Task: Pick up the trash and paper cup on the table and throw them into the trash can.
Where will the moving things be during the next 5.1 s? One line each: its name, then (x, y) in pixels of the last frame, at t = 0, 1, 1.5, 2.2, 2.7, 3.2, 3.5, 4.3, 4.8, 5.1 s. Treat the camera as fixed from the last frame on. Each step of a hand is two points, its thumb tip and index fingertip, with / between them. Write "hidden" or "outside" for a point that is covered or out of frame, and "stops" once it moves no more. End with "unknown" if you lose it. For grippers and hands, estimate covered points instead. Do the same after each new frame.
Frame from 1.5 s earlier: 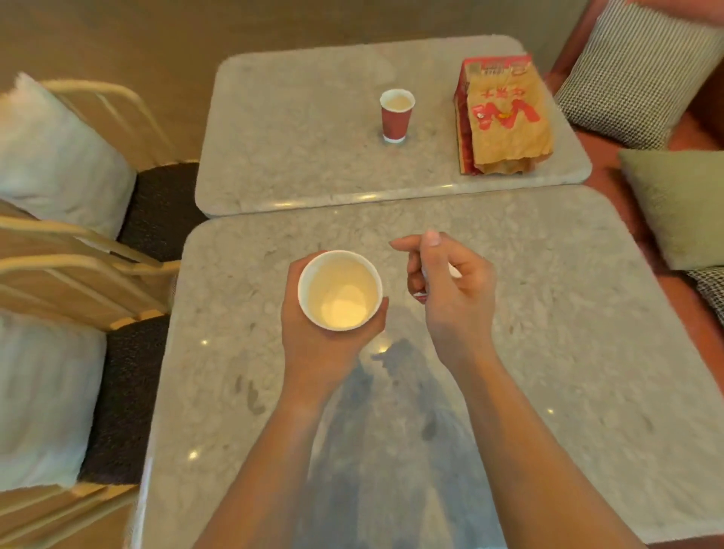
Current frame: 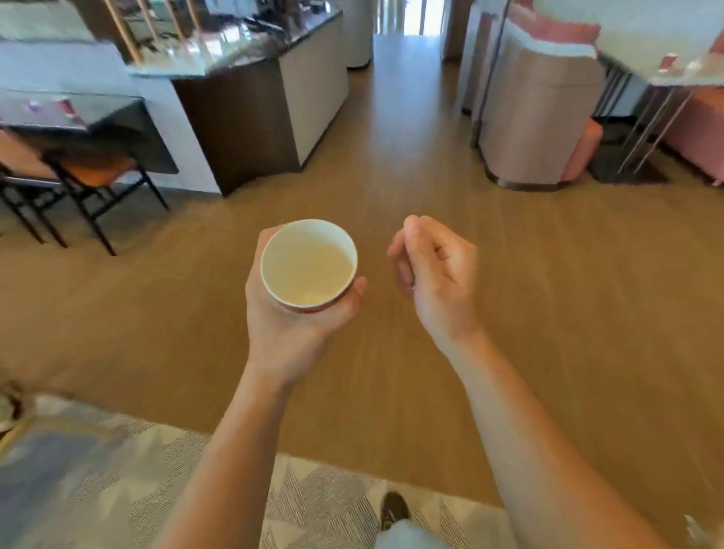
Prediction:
red paper cup with white inside: (309, 267) outside outside outside outside outside outside outside outside outside
left hand: (362, 279)/(312, 230) outside outside outside outside outside outside outside outside outside
right hand: (412, 216)/(392, 260) outside outside outside outside outside outside outside outside outside

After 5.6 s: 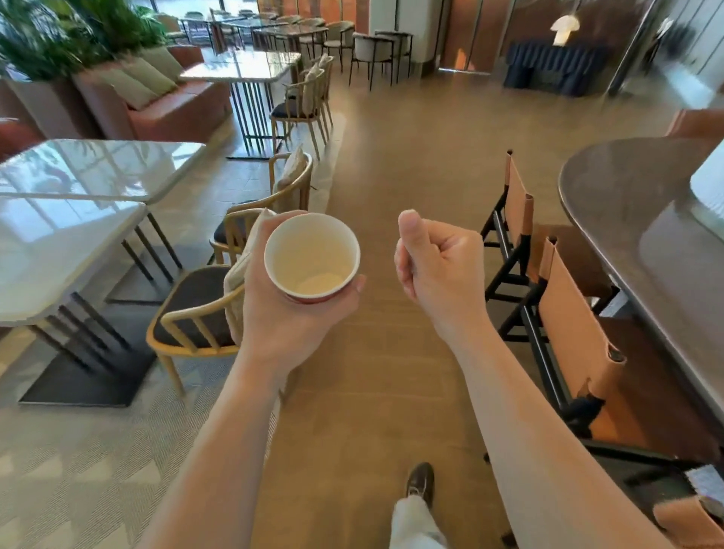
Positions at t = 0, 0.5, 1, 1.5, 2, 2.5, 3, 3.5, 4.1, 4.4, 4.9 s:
red paper cup with white inside: (312, 258) (373, 93) (349, 64) (358, 45) (372, 22) (368, 19) (378, 16) (382, 7) (371, 3) (369, 5) outside
crumpled white tissue: hidden hidden hidden hidden (398, 19) (389, 17) (395, 17) (396, 8) (383, 2) (380, 4) outside
left hand: (364, 275)/(313, 218) (397, 111)/(376, 73) (367, 73)/(349, 51) (370, 53)/(358, 35) (381, 29)/(372, 13) (377, 21)/(367, 12) (384, 21)/(377, 11) (387, 12)/(381, 2) (376, 5)/outside (373, 8)/(368, 2) outside
right hand: (409, 212)/(404, 277) (432, 70)/(432, 106) (386, 44)/(390, 64) (387, 34)/(387, 52) (391, 11)/(392, 24) (382, 11)/(379, 17) (390, 13)/(387, 16) (391, 4)/(389, 7) outside/(377, 1) (375, 1)/(374, 3) outside

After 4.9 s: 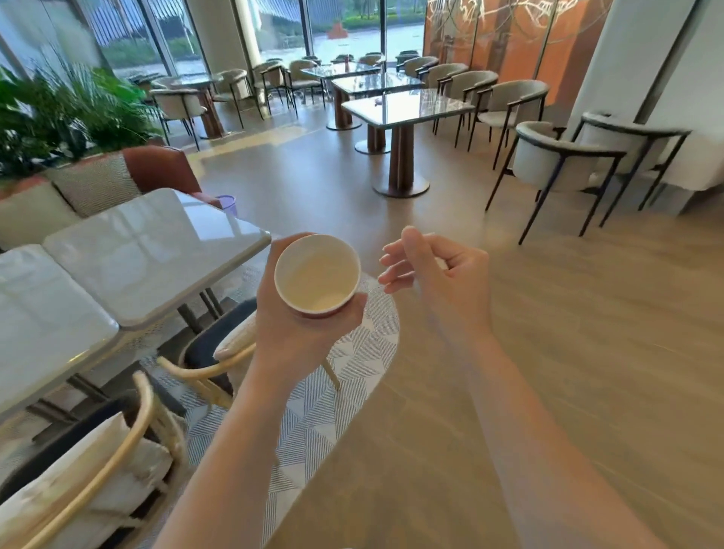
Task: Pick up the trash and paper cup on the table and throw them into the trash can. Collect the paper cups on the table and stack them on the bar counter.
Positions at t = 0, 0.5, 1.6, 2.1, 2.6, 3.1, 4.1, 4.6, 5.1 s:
red paper cup with white inside: (317, 275) (339, 159) (302, 94) (258, 84) (243, 81) (222, 81) (200, 149) (181, 105) (200, 78)
crumpled white tissue: (440, 264) hidden hidden hidden (261, 81) (235, 79) (212, 160) hidden hidden
left hand: (362, 290)/(317, 244) (360, 166)/(335, 141) (314, 97)/(299, 86) (269, 87)/(256, 79) (252, 84)/(241, 77) (229, 85)/(219, 74) (206, 149)/(196, 147) (187, 106)/(175, 102) (200, 79)/(193, 76)
right hand: (403, 230)/(388, 252) (378, 127)/(371, 152) (322, 76)/(327, 94) (275, 64)/(284, 77) (254, 72)/(260, 83) (226, 76)/(233, 82) (206, 158)/(204, 157) (184, 100)/(181, 102) (190, 72)/(184, 74)

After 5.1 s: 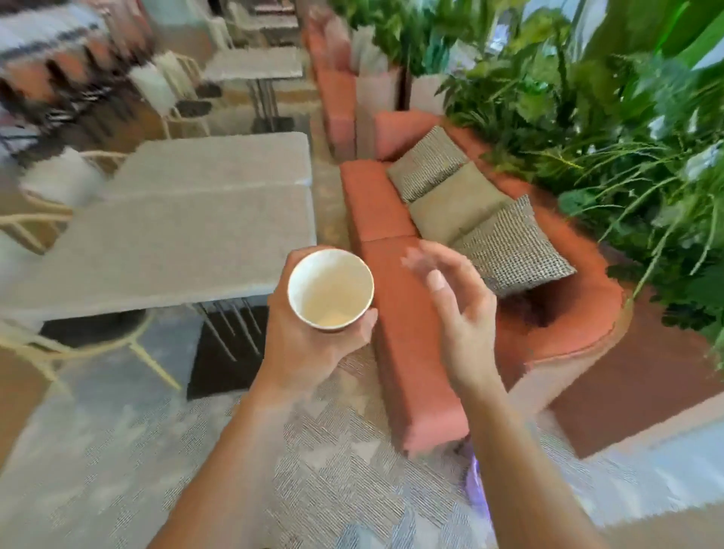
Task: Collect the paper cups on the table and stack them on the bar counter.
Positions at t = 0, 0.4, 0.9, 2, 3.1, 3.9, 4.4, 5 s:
red paper cup with white inside: (330, 290) outside outside outside outside outside outside outside
left hand: (376, 310)/(337, 262) outside outside outside outside outside outside outside
right hand: (426, 266)/(416, 246) outside outside outside outside outside outside outside

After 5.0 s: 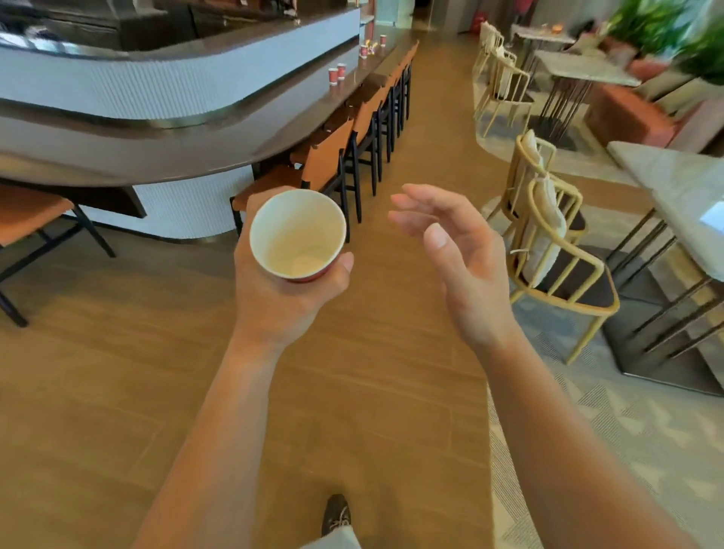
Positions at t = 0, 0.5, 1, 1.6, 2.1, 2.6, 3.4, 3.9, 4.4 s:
red paper cup with white inside: (297, 235) (407, 115) (468, 60) (445, 29) (447, 27) (457, 9) (449, 3) outside outside
left hand: (348, 251)/(294, 190) (428, 128)/(410, 94) (485, 70)/(469, 48) (456, 35)/(446, 18) (457, 31)/(448, 21) (465, 13)/(458, 3) (455, 6)/outside outside (447, 0)/outside
right hand: (432, 208)/(411, 184) (471, 97)/(459, 101) (514, 47)/(504, 51) (471, 25)/(471, 19) (470, 22)/(471, 16) (474, 8)/(474, 4) outside outside outside

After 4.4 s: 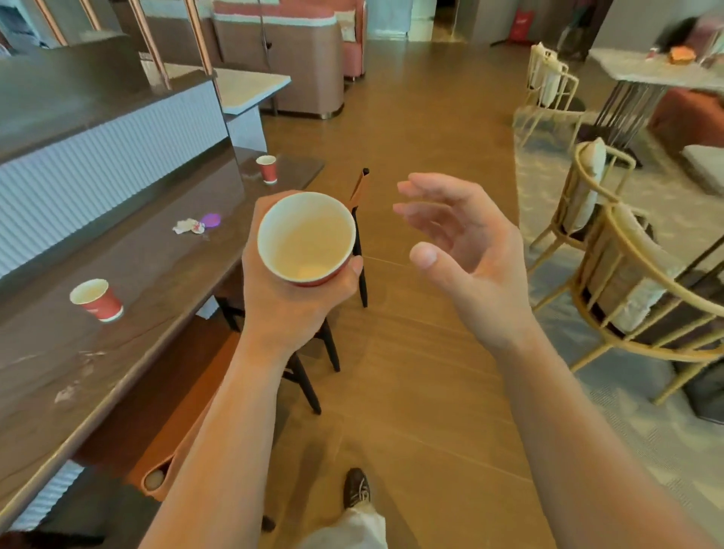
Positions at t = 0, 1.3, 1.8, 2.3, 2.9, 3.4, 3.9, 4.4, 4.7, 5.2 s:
red paper cup with white inside: (307, 239) (410, 31) (367, 5) (348, 6) outside outside outside outside outside outside
left hand: (358, 258)/(310, 204) (424, 41)/(412, 15) (379, 14)/outside (357, 12)/outside (323, 2)/outside outside outside outside outside outside
right hand: (416, 226)/(415, 178) (446, 14)/(442, 13) outside outside outside outside outside outside outside outside

